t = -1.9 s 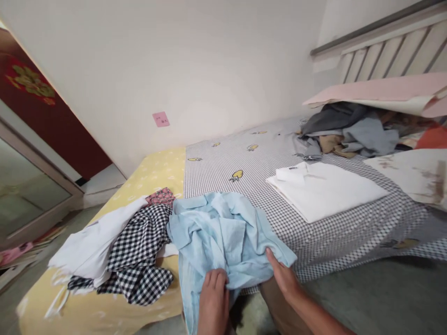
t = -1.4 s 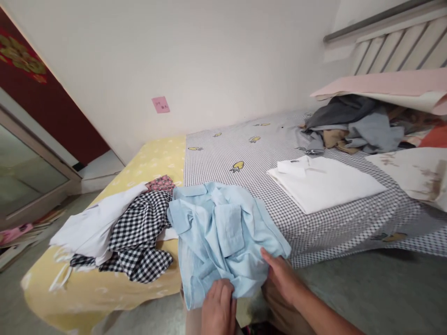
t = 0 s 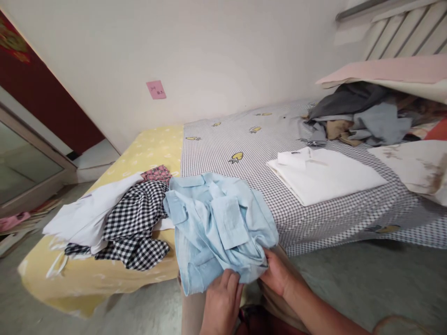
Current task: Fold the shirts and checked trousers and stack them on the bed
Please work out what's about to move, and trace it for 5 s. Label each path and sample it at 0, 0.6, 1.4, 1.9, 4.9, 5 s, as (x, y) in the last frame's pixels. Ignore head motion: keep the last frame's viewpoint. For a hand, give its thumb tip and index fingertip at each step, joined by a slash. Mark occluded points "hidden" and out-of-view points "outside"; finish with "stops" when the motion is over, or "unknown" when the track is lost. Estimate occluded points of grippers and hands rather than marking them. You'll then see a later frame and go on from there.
light blue shirt: (220, 230) (218, 231) (215, 237) (218, 234) (206, 241) (208, 239)
left hand: (237, 280)/(240, 284) (232, 281)/(229, 263) (222, 276)/(218, 257) unknown
right hand: (251, 244)/(242, 244) (244, 262)/(236, 264) (241, 283)/(234, 283) (253, 240)/(236, 244) (235, 260)/(232, 253) (235, 261)/(232, 253)

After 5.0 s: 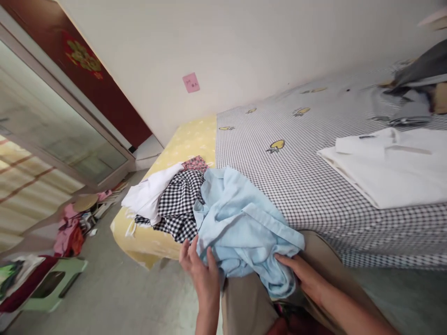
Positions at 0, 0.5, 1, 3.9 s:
left hand: (206, 247)/(195, 237) (216, 252)/(215, 240) (225, 258)/(228, 253) (194, 261)/(188, 253)
right hand: (273, 253)/(268, 245) (272, 255)/(269, 250) (272, 255)/(268, 250) (317, 237)/(316, 237)

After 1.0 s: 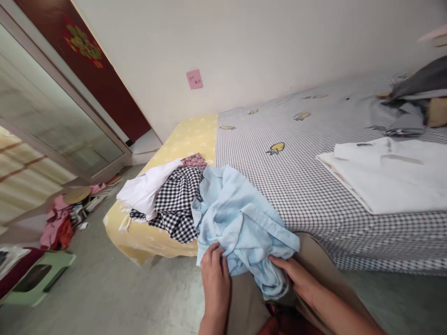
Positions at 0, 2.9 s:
left hand: (221, 256)/(224, 251) (191, 257)/(184, 250)
right hand: (268, 255)/(263, 250) (313, 239)/(311, 239)

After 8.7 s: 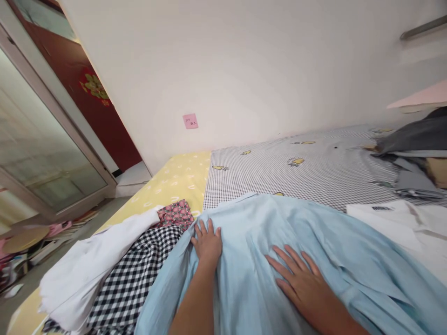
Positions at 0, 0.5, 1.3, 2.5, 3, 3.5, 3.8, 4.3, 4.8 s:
light blue shirt: (269, 272) (269, 274) outside outside outside outside hidden hidden outside
left hand: (217, 228)/(209, 221) (216, 225)/(207, 217) (222, 289)/(214, 266) outside outside outside outside (30, 319)/(28, 308) (125, 237)/(120, 236)
right hand: (276, 279)/(264, 258) (275, 277)/(265, 257) (281, 278)/(272, 256) (301, 304)/(288, 275) (300, 303)/(287, 275) (299, 303)/(286, 274) (298, 302)/(287, 274) (297, 300)/(284, 273) (297, 297)/(282, 272)

